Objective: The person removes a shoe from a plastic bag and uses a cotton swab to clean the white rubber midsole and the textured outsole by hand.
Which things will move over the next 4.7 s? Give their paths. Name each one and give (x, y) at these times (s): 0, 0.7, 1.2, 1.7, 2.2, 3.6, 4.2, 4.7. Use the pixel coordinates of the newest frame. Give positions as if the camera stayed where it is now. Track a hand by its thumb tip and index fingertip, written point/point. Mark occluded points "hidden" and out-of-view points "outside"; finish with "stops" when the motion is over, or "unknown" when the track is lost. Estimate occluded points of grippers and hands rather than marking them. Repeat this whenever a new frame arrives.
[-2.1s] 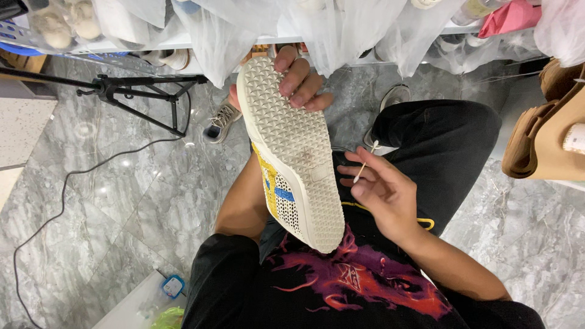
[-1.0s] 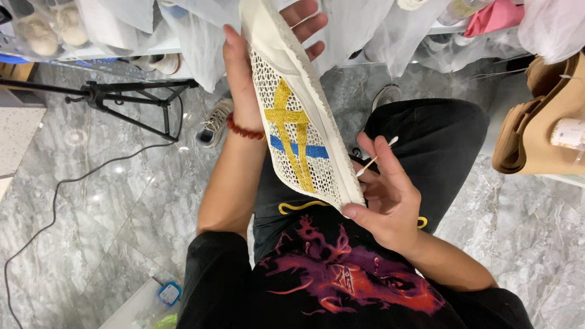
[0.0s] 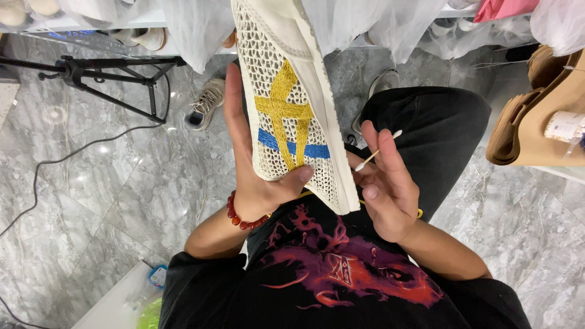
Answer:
white mesh shoe with yellow and blue stripes: (291, 105) (290, 98) (308, 94) (363, 95) (382, 111) (357, 128) (370, 103) (360, 104)
wooden cotton swab: (378, 151) (382, 155) (401, 149) hidden hidden hidden hidden (408, 116)
left hand: (310, 164)/(233, 80) (305, 167)/(240, 79) (294, 162)/(292, 81) (357, 175)/(325, 93) (320, 166)/(335, 107) (323, 120)/(321, 102) (335, 167)/(341, 142) (318, 168)/(332, 118)
right hand: (369, 189)/(385, 134) (363, 194)/(385, 137) (379, 180)/(404, 129) (388, 113)/(387, 70) (391, 141)/(406, 81) (380, 127)/(352, 110) (374, 136)/(417, 88) (362, 136)/(418, 95)

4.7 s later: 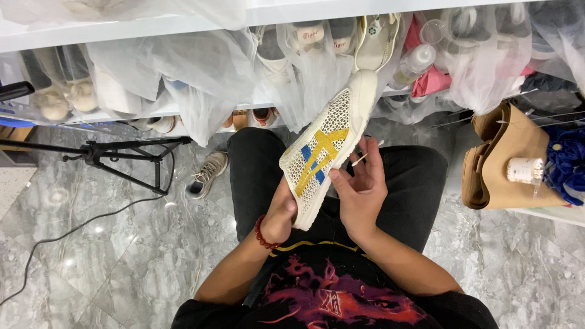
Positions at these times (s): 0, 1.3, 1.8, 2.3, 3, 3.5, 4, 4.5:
white mesh shoe with yellow and blue stripes: (327, 148) (333, 177) (339, 182) (329, 187) (320, 192) (325, 207) (309, 198) (320, 187)
wooden cotton swab: (366, 154) (408, 125) (428, 118) (423, 130) (431, 121) (441, 123) (390, 119) (376, 134)
left hand: (299, 200)/(308, 161) (302, 235)/(313, 197) (307, 233)/(318, 205) (305, 231)/(313, 204) (305, 255)/(305, 210) (317, 256)/(328, 219) (301, 217)/(320, 196) (299, 207)/(318, 190)
right hand: (333, 173)/(371, 139) (368, 184)/(420, 100) (409, 185)/(439, 92) (416, 197)/(433, 107) (425, 184)/(440, 98) (443, 154)/(454, 95) (405, 140)/(390, 102) (403, 164)/(373, 117)

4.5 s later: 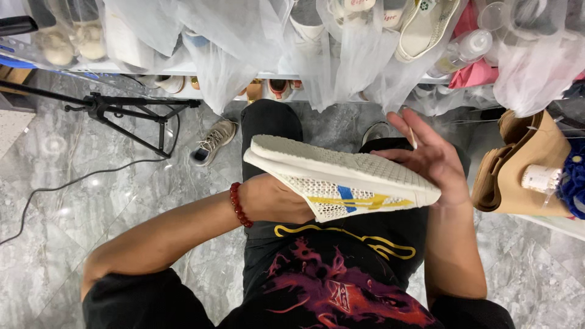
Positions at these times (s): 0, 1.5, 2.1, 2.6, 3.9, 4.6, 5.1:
white mesh shoe with yellow and blue stripes: (340, 179) (344, 150) (355, 145) (323, 187) (279, 202) (283, 201) (283, 199)
wooden cotton swab: (410, 131) (465, 150) (425, 172) (408, 161) (494, 39) (503, 32) (515, 35)
left hand: (314, 196)/(337, 182) (297, 178)/(333, 158) (304, 196)/(346, 160) (293, 207)/(329, 179) (264, 220)/(285, 184) (269, 218)/(285, 181) (270, 214)/(288, 181)
right hand: (438, 167)/(408, 111) (404, 197)/(470, 132) (367, 207)/(428, 156) (385, 196)/(406, 144) (483, 42)/(486, 45) (492, 37)/(490, 44) (501, 40)/(494, 45)

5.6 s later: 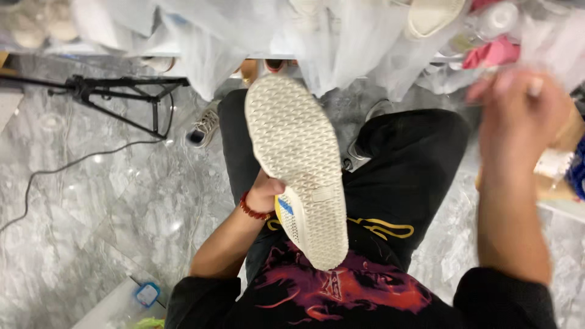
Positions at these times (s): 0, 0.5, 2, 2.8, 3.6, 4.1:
white mesh shoe with yellow and blue stripes: (300, 171) (301, 169) (271, 174) (282, 170) (278, 171) (270, 169)
wooden cotton swab: (535, 87) (369, 217) (348, 216) (341, 214) (361, 205) (354, 220)
left hand: (281, 187)/(308, 145) (286, 198)/(308, 141) (294, 215)/(289, 150) (275, 204)/(296, 153) (287, 212)/(294, 153) (290, 212)/(287, 163)
right hand: (509, 85)/(504, 94) (349, 217)/(357, 206) (339, 211)/(339, 203) (335, 210)/(336, 206) (346, 195)/(350, 193) (336, 206)/(340, 208)

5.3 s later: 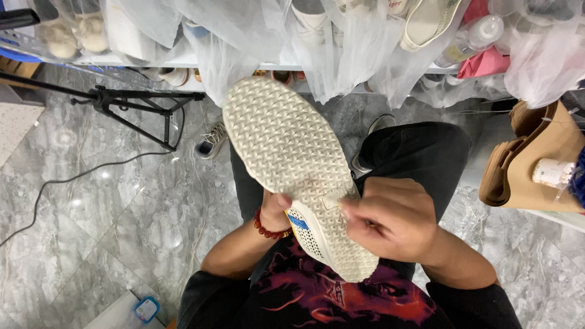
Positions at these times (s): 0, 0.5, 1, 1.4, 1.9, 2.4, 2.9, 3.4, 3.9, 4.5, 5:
white mesh shoe with yellow and blue stripes: (300, 177) (307, 180) (319, 166) (356, 168) (403, 174) (422, 192) (421, 195) (382, 174) (349, 166) (329, 170) (329, 172)
wooden cotton swab: (358, 213) (352, 214) (385, 212) (416, 229) (454, 253) (464, 278) (468, 272) (444, 243) (411, 230) (406, 216) (402, 223)
left hand: (284, 201)/(307, 156) (288, 194)/(312, 150) (306, 195)/(327, 141) (340, 194)/(364, 145) (386, 187)/(416, 141) (406, 210)/(439, 165) (403, 208)/(435, 166) (365, 201)/(389, 151) (338, 206)/(351, 150) (314, 206)/(331, 152) (312, 201)/(333, 151)
right hand: (346, 208)/(348, 204) (346, 211)/(349, 209) (372, 207)/(381, 203) (410, 224)/(421, 224) (444, 242)/(456, 241) (455, 264)/(470, 272) (456, 262)/(467, 261) (428, 227)/(448, 248) (397, 220)/(412, 230) (383, 205)/(407, 219) (380, 216)/(402, 228)

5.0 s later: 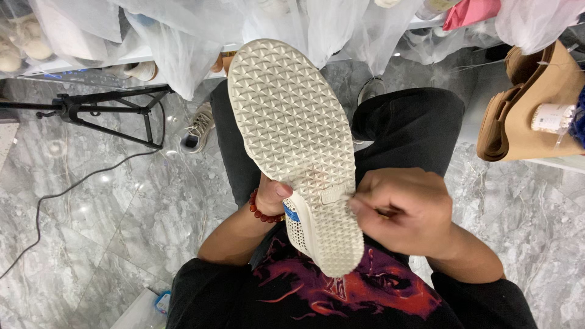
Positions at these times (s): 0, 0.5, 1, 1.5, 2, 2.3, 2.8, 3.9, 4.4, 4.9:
white mesh shoe with yellow and blue stripes: (300, 155) (295, 152) (288, 154) (287, 155) (287, 163) (304, 240) (297, 163) (288, 155) (290, 158) (296, 164)
wooden cotton swab: (373, 205) (367, 210) (351, 200) (361, 196) (359, 206) (458, 218) (388, 245) (368, 218) (367, 220) (368, 210)
left hand: (282, 189)/(305, 131) (288, 195)/(300, 132) (296, 200)/(306, 149) (286, 196)/(298, 141) (277, 192)/(303, 143) (276, 203)/(300, 152) (299, 244)/(318, 191) (282, 207)/(294, 143) (279, 200)/(298, 141) (280, 199)/(309, 140)
right hand: (350, 200)/(373, 210) (345, 201)/(363, 210) (335, 194)/(355, 204) (337, 187)/(356, 200) (335, 199)/(354, 209) (449, 217)/(458, 218) (365, 241)/(379, 229) (345, 208)/(359, 215) (341, 210)/(352, 214) (347, 206)/(353, 203)

